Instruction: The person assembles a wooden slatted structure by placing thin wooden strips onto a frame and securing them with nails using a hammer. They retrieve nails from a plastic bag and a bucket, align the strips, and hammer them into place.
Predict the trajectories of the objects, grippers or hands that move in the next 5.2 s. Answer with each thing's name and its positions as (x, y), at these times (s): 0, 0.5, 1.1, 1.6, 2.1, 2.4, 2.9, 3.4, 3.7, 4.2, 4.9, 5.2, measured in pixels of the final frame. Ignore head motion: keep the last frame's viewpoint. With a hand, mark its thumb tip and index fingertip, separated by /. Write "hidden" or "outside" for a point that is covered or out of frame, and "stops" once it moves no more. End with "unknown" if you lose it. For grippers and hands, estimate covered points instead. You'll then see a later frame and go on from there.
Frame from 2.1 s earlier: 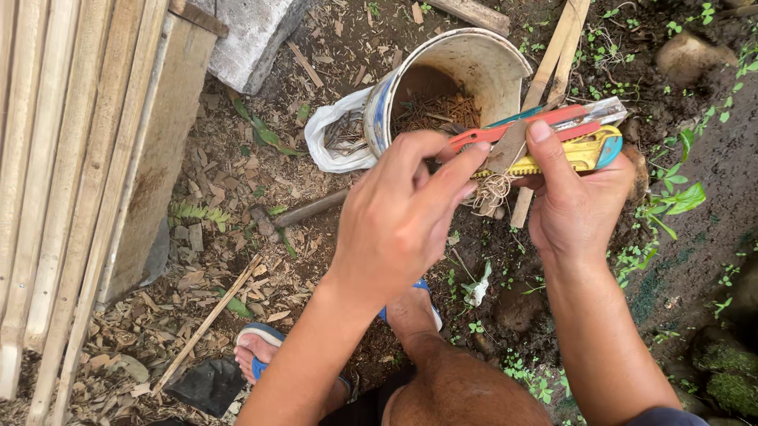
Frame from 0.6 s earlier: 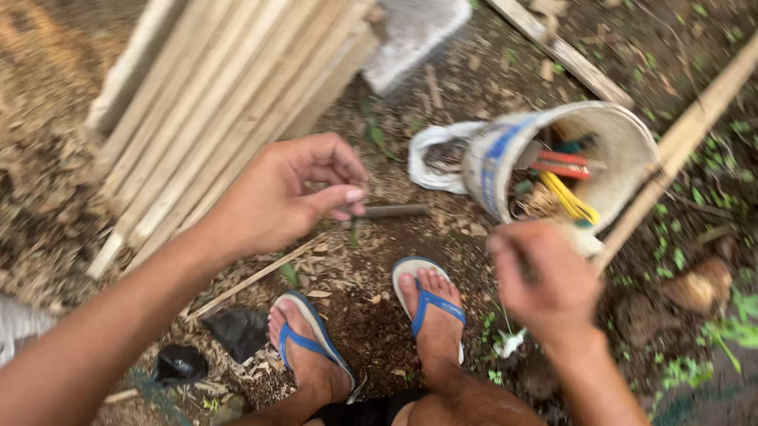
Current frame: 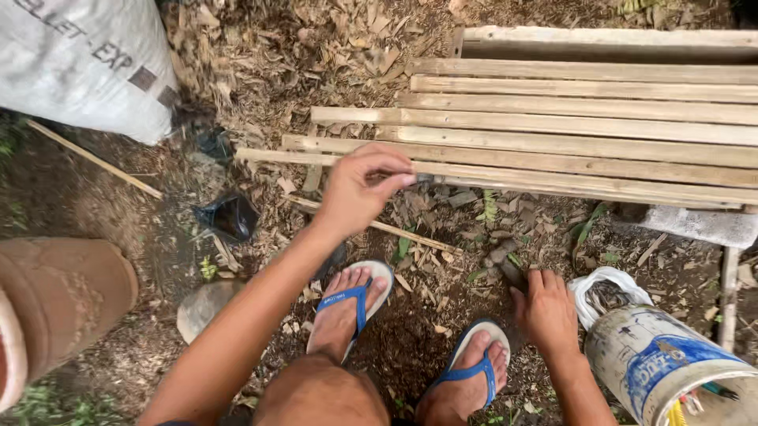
hammer with dark handle: (514, 272) (545, 290) (490, 193) (487, 195) (473, 200) (479, 197) (527, 239) (511, 240) (504, 239) (473, 218) (488, 233) (488, 217)
small metal nail: (423, 178) hidden hidden (436, 166) (439, 171) (436, 169) hidden hidden hidden hidden hidden hidden
left hand: (411, 177)/(410, 170) (435, 182)/(436, 173) (432, 172)/(436, 164) (436, 175)/(438, 171) (434, 179)/(435, 173) (434, 178)/(438, 171) (437, 176)/(436, 174) (437, 174)/(428, 183) (439, 175)/(427, 185) (441, 182)/(442, 172) stops
right hand: (516, 288)/(531, 276) (536, 301)/(554, 300) (469, 192)/(492, 182) (468, 190)/(484, 190) (481, 205)/(484, 180) (474, 192)/(486, 174) (499, 223)/(517, 229) (480, 231)/(500, 228) (474, 235)/(494, 230) (478, 252)/(486, 230) (479, 245)/(495, 216) (487, 248)/(503, 222)

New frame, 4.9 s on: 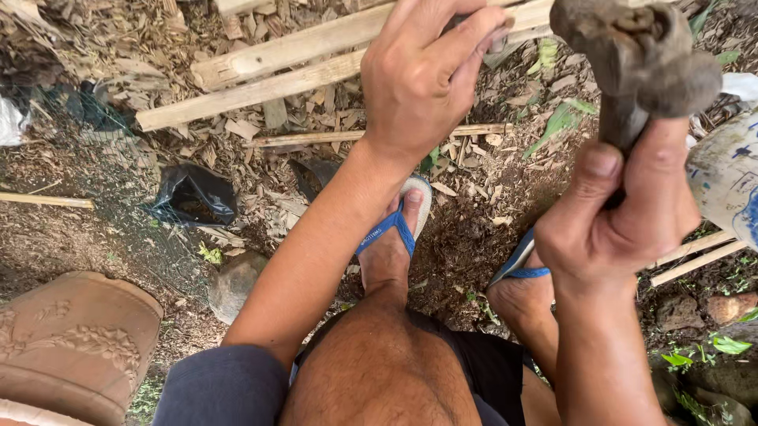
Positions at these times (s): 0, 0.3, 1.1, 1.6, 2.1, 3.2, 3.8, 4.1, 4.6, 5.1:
hammer with dark handle: (625, 106) (612, 74) (566, 57) (608, 65) (714, 103) (613, 46) (539, 53) (683, 98) (603, 115) (635, 230)
left hand: (501, 30)/(504, 12) (501, 27)/(502, 9) (345, 47)/(368, 41) (354, 48)/(368, 64) (354, 45)/(372, 55) (358, 40)/(374, 38) (353, 32)/(362, 49) (357, 30)/(369, 54) (488, 95)/(491, 58) (573, 87)/outside
right hand: (591, 126)/(631, 67) (606, 126)/(637, 71) (586, 117)/(611, 66) (606, 119)/(640, 62) (606, 129)/(637, 80) (617, 118)/(661, 43) (582, 99)/(650, 5) (614, 134)/(655, 63) (598, 135)/(623, 132) (648, 254)/(664, 229)

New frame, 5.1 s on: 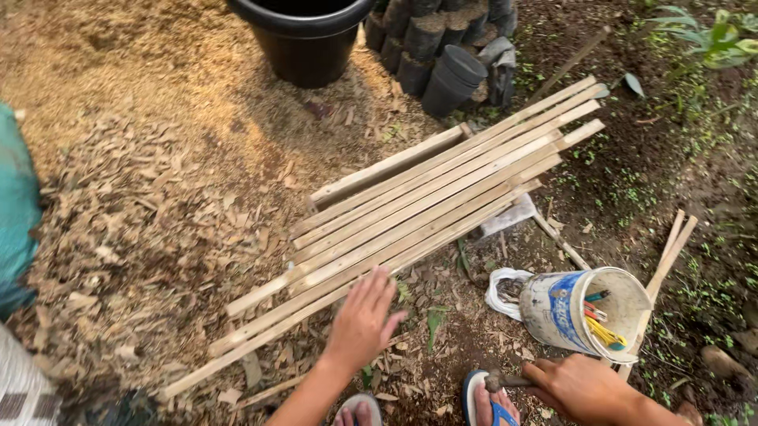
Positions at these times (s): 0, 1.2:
hammer with dark handle: (514, 381) (444, 349)
wooden slatted frame: (415, 213) (397, 174)
left hand: (405, 310)/(391, 275) (406, 147)/(350, 149)
right hand: (531, 394)/(529, 372) (457, 346)/(450, 319)

